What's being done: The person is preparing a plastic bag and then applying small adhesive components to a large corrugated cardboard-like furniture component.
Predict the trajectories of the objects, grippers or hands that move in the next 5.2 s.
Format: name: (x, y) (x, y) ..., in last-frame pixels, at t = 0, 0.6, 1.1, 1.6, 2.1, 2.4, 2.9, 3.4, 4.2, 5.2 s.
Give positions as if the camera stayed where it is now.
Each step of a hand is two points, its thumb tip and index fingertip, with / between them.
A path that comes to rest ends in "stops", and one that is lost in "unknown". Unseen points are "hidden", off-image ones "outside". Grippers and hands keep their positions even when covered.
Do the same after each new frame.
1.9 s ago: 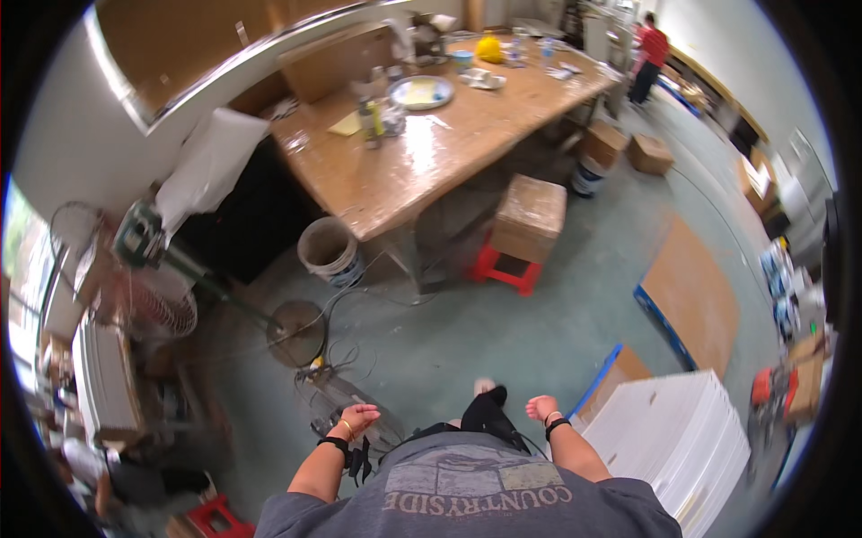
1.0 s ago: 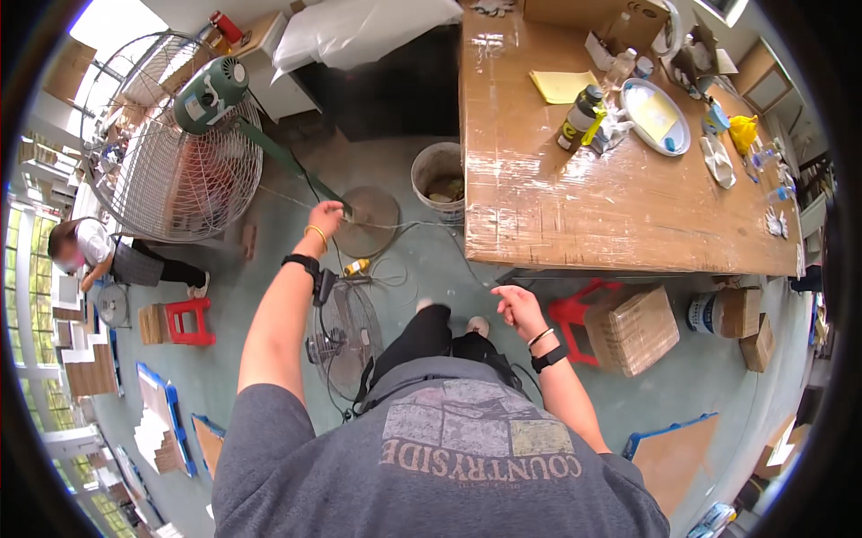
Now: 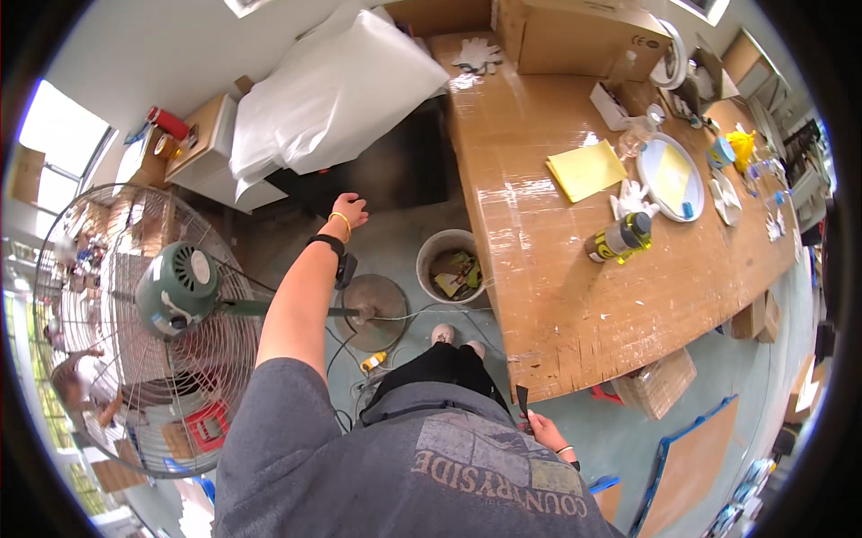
translucent white plastic bag: (334, 97) (334, 97) (321, 98) (327, 81) (331, 80) stops
left hand: (364, 201)/(358, 195) (309, 192)/(306, 191) (305, 182)/(297, 187) (346, 136)/(345, 144) (357, 130)/(356, 136) (352, 128)/(355, 137) (363, 121)/(360, 123) (363, 125)/(360, 131) (370, 124)/(367, 135) (369, 130)/(365, 139)
right hand: (527, 415)/(519, 420) (519, 394)/(514, 395) (465, 222)/(463, 222) (358, 138)/(362, 129) (368, 135)/(367, 137) (376, 128)/(373, 131) (380, 116)/(377, 122) (388, 119)/(387, 124) stops

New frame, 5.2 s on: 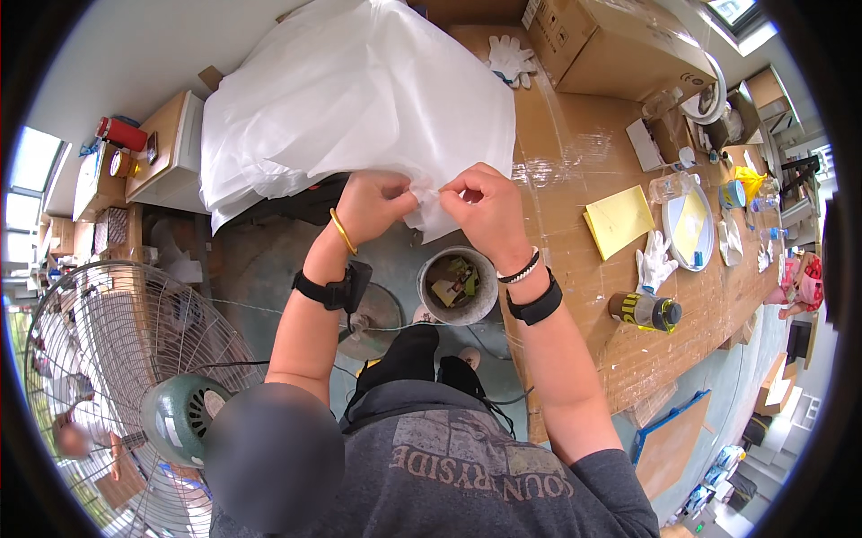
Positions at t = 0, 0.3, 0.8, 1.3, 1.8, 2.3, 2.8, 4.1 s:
translucent white plastic bag: (366, 105) (366, 107) (367, 103) (372, 103) (367, 103) (425, 75) (416, 58) (426, 55)
left hand: (415, 194)/(405, 202) (412, 194)/(408, 200) (412, 194)/(409, 200) (419, 197)/(414, 203) (387, 163)/(399, 165) (283, 118)/(275, 109) (223, 144)/(213, 150) (189, 62)/(196, 64)
right hand: (448, 195)/(450, 193) (437, 202)/(438, 198) (449, 193)/(449, 187) (443, 198)/(444, 193) (483, 170)/(474, 169) (643, 130)/(634, 122) (624, 136)/(639, 133) (712, 207)/(715, 194)

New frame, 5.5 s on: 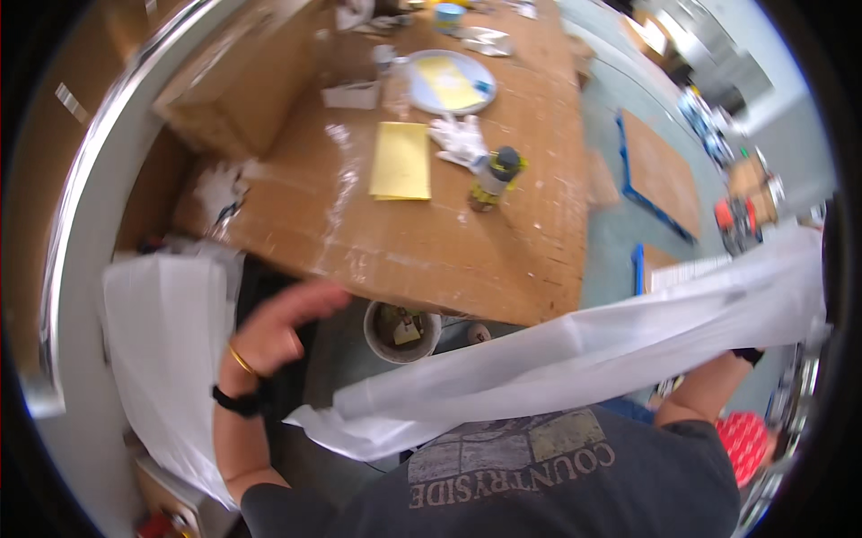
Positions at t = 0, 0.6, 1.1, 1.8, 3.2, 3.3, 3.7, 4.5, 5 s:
translucent white plastic bag: (566, 356) (613, 357) (663, 332) (689, 315) (701, 356) (703, 359) (705, 393) (681, 426) (685, 433)
left hand: (276, 313)/(296, 271) (582, 400)/(584, 395) (644, 374)/(636, 378) (716, 294)/(710, 315) (730, 358)/(720, 366) (730, 359)/(720, 367) (726, 381)/(720, 388) (709, 411)/(704, 412) (709, 408)/(706, 410)
right hand: (802, 265)/(805, 247) (704, 333)/(699, 321) (697, 324)/(687, 318) (703, 352)/(690, 333) (693, 371)/(696, 364) (695, 376)/(698, 370) (702, 419)/(706, 410) (677, 469)/(678, 470) (679, 471)/(682, 471)

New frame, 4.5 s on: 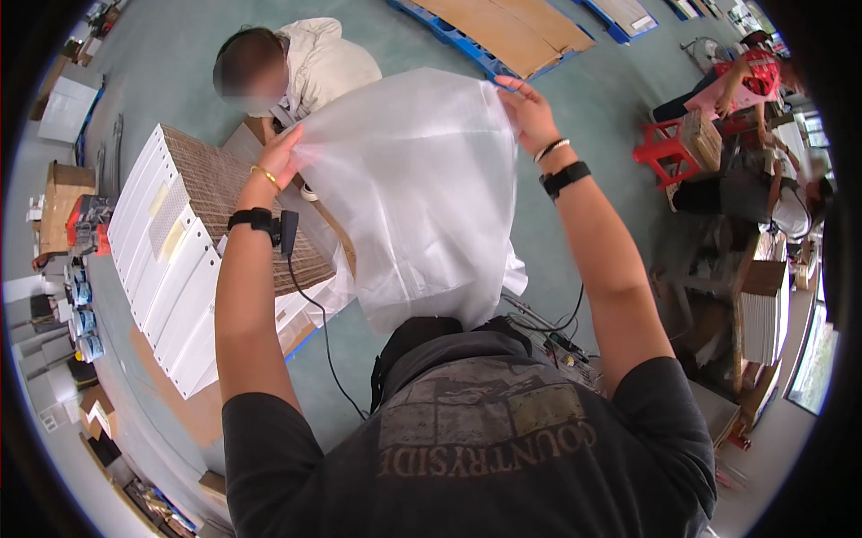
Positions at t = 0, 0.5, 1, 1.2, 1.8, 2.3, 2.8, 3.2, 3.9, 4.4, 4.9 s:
translucent white plastic bag: (418, 195) (392, 121) (434, 78) (443, 55) (427, 131) (415, 173) (384, 146) (399, 172) (422, 183) (415, 166) (422, 162)
left hand: (300, 124)/(313, 124) (283, 104)/(290, 99) (333, 116)/(331, 120) (330, 77)/(333, 78) (343, 216)/(344, 225) (375, 282)/(378, 293) (318, 191)/(322, 196) (377, 288)/(380, 299) (394, 289)/(401, 296) (372, 241)/(376, 246) (367, 206)/(351, 209)
right hand: (500, 92)/(496, 81) (479, 60)/(469, 46) (490, 26)/(481, 23) (536, 54)/(527, 51) (495, 205)/(492, 206) (503, 239)/(500, 240) (451, 134)/(446, 134) (502, 220)/(498, 223) (520, 242)/(516, 244) (481, 179)/(480, 180) (460, 156)/(458, 156)

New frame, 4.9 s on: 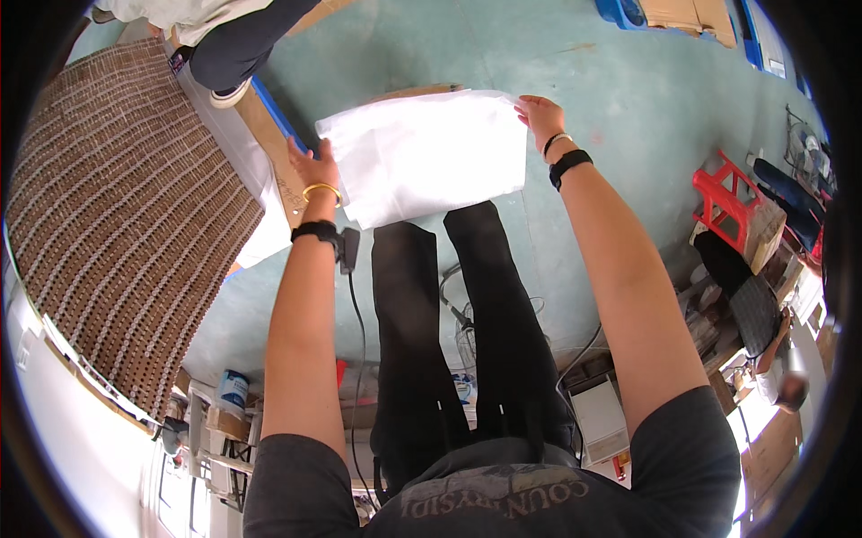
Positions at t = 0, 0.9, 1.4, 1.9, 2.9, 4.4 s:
translucent white plastic bag: (428, 155) (384, 132) (365, 174) (365, 174) (365, 174) (342, 164)
left hand: (297, 145)/(270, 143) (415, 212)/(414, 182) (375, 282)/(365, 267) (275, 351)/(277, 343) (313, 367)/(314, 359) (382, 167)/(356, 153)
right hand: (497, 95)/(494, 91) (434, 156)/(422, 132) (507, 201)/(504, 185) (526, 308)/(520, 304) (538, 309)/(549, 294) (423, 79)/(410, 65)

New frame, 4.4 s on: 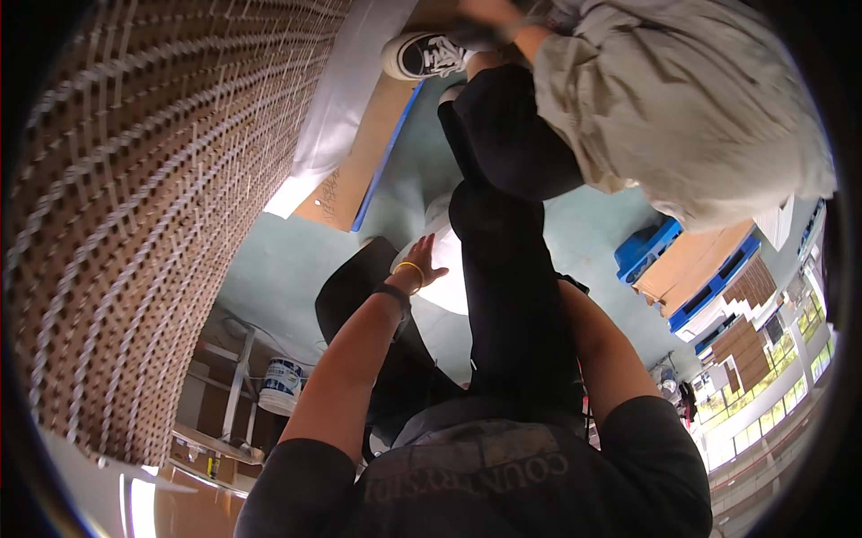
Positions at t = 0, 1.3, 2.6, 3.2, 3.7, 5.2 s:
translucent white plastic bag: (442, 262) (455, 261) (491, 506) hidden hidden hidden
left hand: (447, 270)/(435, 232) (467, 240)/(471, 227) (433, 315)/(428, 310) (434, 345)/(423, 339) (441, 336)/(436, 331) (447, 349)/(439, 338)
right hand: (525, 251)/(528, 231) (512, 226)/(500, 212) (539, 520)/(547, 513) (447, 411)/(442, 414) (451, 347)/(447, 339) (448, 348)/(446, 341)

